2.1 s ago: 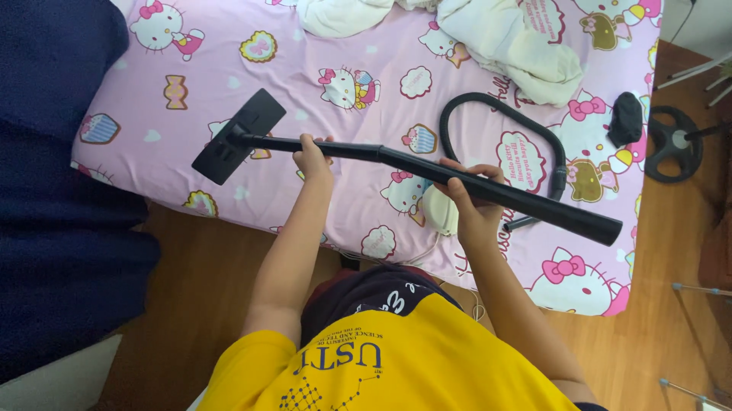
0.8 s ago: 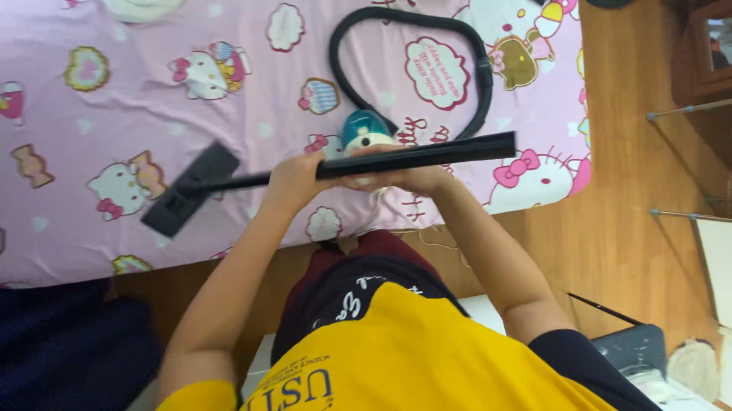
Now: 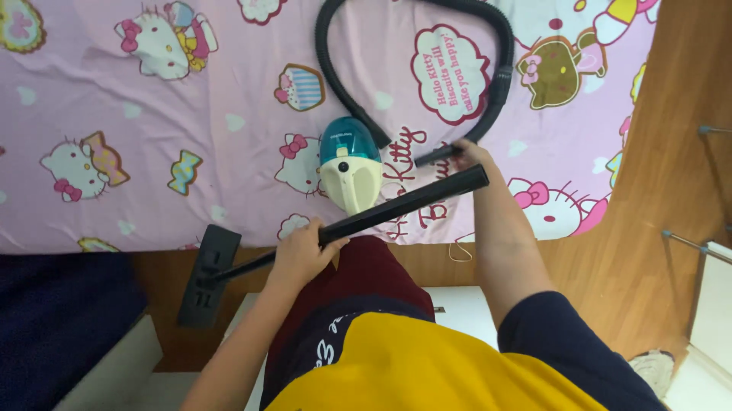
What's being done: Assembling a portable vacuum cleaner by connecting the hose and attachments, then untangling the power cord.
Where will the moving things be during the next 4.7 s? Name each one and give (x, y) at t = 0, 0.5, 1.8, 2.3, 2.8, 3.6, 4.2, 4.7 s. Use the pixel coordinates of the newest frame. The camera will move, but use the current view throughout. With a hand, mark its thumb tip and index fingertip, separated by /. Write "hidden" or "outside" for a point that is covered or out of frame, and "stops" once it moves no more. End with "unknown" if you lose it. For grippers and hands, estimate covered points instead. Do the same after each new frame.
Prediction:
black vacuum wand with floor nozzle: (332, 233) (285, 244) (276, 251) (254, 279) (269, 269) (335, 230) stops
black flexible vacuum hose: (457, 3) (534, 21) (435, 119) (349, 132) (312, 102) (421, 52) (412, 48) (386, 53)
teal and cream vacuum cleaner body: (350, 164) (350, 164) (350, 164) (350, 164) (350, 164) (357, 149) (358, 160) (359, 158)
left hand: (348, 240)/(320, 229) (296, 255)/(278, 250) (275, 268)/(266, 258) (282, 284)/(271, 264) (273, 223)/(310, 224) (375, 183)/(362, 175) (377, 200)/(367, 192) (377, 196)/(367, 185)
right hand: (452, 137)/(448, 143) (456, 128)/(460, 126) (322, 245)/(330, 247) (266, 283)/(278, 276) (309, 274)/(296, 255) (378, 111)/(390, 103) (339, 78)/(360, 72) (334, 95)/(350, 77)

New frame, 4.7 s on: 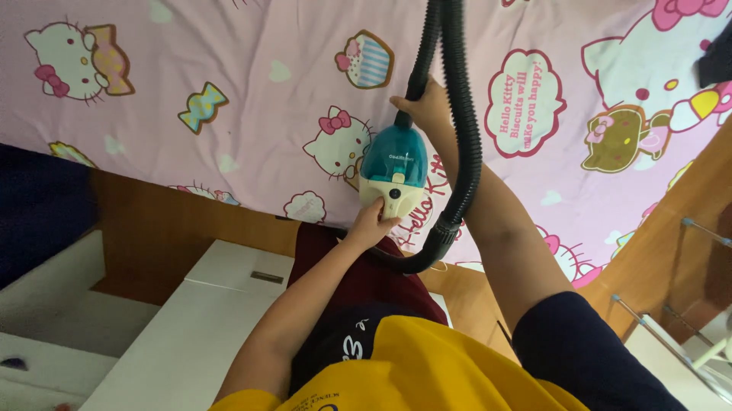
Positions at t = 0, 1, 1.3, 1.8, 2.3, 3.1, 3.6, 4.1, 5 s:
black vacuum wand with floor nozzle: (340, 234) (340, 234) (340, 234) (340, 234) (340, 234) (340, 234) (340, 234) (340, 234) (300, 237)
black flexible vacuum hose: (455, 69) (426, 82) (446, 86) (547, 79) (529, 71) (510, 73) (515, 87) (506, 128) (378, 132)
teal and cream vacuum cleaner body: (395, 172) (396, 178) (397, 180) (394, 177) (380, 172) (380, 178) (373, 169) (353, 116) (353, 116)
white power cord with plug: hidden hidden hidden hidden hidden hidden hidden (408, 207) (451, 167)
left hand: (400, 217)/(391, 200) (408, 229)/(398, 214) (407, 229)/(399, 213) (397, 226)/(389, 204) (368, 208)/(367, 194) (360, 205)/(360, 192) (359, 192)/(352, 171) (367, 197)/(352, 168) (319, 239)/(314, 231)
right hand: (391, 97)/(413, 83) (394, 102)/(411, 92) (397, 109)/(411, 101) (413, 106)/(421, 92) (402, 112)/(406, 93) (403, 126)/(403, 113) (399, 116)/(398, 111) (415, 215)/(421, 198) (428, 202)/(427, 217)

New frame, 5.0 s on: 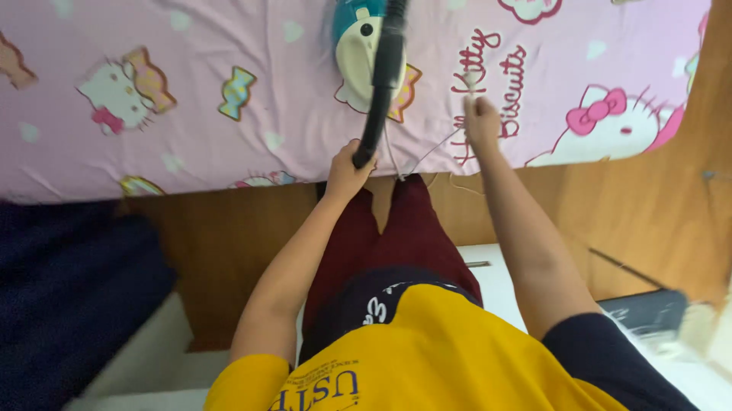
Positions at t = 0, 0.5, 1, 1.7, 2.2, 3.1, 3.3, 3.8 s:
black vacuum wand with floor nozzle: (357, 166) (329, 188) (367, 201) (427, 194) (418, 184) (421, 183) (421, 183) hidden
black flexible vacuum hose: (393, 23) (340, 47) outside outside outside outside stops
white power cord with plug: (471, 86) (627, 213) (707, 297) outside outside outside outside outside
left hand: (376, 155)/(368, 151) (352, 160)/(344, 162) (391, 184)/(379, 179) (444, 150)/(420, 153) (429, 129)/(415, 128) (680, 226)/(691, 189) outside outside
right hand: (465, 97)/(469, 115) outside/(712, 181) outside outside (730, 194)/(707, 196) outside outside outside

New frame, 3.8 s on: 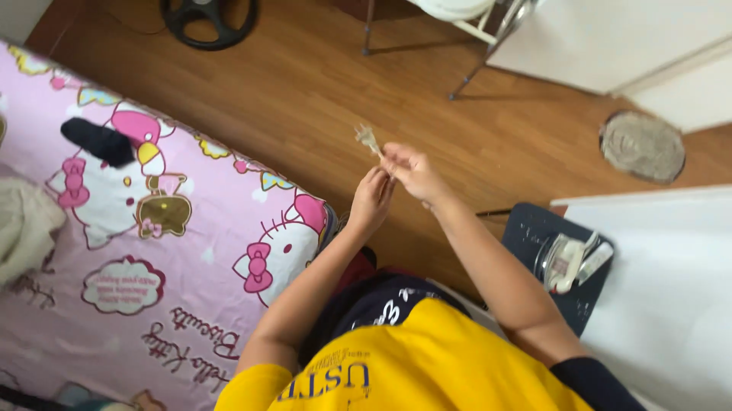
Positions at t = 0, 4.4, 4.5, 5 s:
white power cord with plug: (367, 138) (667, 114) stops
left hand: (394, 176)/(393, 173) (650, 120)/(642, 127) stops
right hand: (384, 160)/(381, 151) outside outside outside

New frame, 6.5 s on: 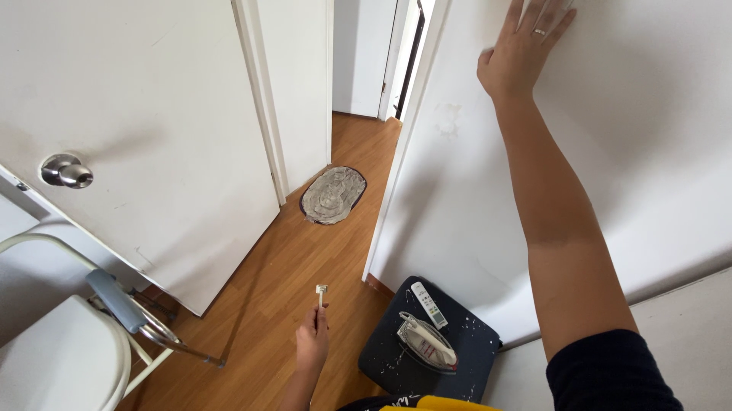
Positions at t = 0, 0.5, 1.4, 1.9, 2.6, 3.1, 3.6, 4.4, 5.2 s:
white power cord with plug: (321, 290) (320, 292) (161, 317) (87, 316) (99, 325) (142, 314) (186, 311) (230, 296) (234, 297)
white door with silver knob: (146, 139) (146, 139) (146, 139) (146, 139) (57, 154) (96, 153) (139, 164) (161, 144) (162, 146)
left hand: (322, 309)/(326, 307) (320, 310)/(325, 307) (174, 341)/(182, 333) (90, 343)/(103, 334) (101, 352)/(114, 344) (146, 339)/(158, 332) (191, 334)/(200, 327) (233, 324)/(239, 318) (237, 323)/(245, 317)
right hand: (502, 46)/outside (504, 57)/outside (208, 224)/(199, 206) (91, 201)/(77, 168) (85, 181)/(88, 170) (134, 191)/(135, 179) (177, 197)/(174, 181) (202, 198)/(198, 179) (203, 197)/(198, 177)

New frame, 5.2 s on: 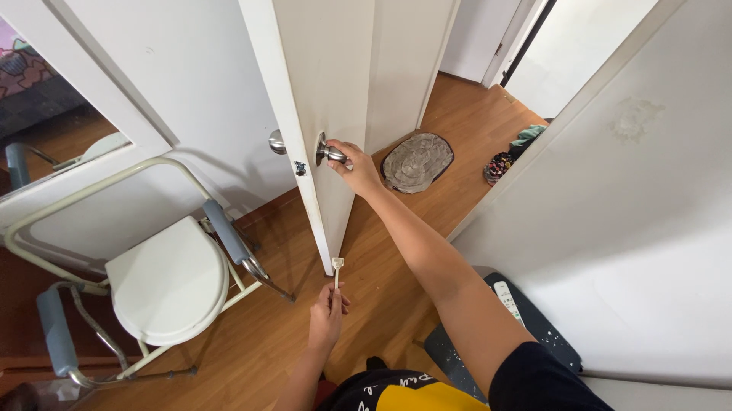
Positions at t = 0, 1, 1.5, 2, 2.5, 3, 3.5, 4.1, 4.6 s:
white power cord with plug: (337, 264) (338, 264) (340, 265) (339, 264) (337, 264) (328, 266) (309, 270) (305, 269) (333, 268)
white door with silver knob: (320, 114) (325, 118) (324, 118) (325, 116) (330, 116) (327, 119) (330, 127) (335, 131) (360, 128)
left hand: (339, 290)/(344, 285) (339, 291)/(346, 286) (340, 292)/(345, 286) (340, 291)/(345, 285) (338, 291)/(344, 286) (330, 290)/(336, 284) (314, 296)/(319, 289) (308, 294)/(313, 289) (336, 295)/(341, 289)
right hand: (327, 162)/(326, 140) (330, 162)/(329, 137) (332, 163)/(330, 138) (332, 162)/(331, 137) (335, 163)/(332, 137) (349, 176)/(353, 148) (318, 226)/(301, 195) (329, 224)/(310, 193) (355, 231)/(344, 197)

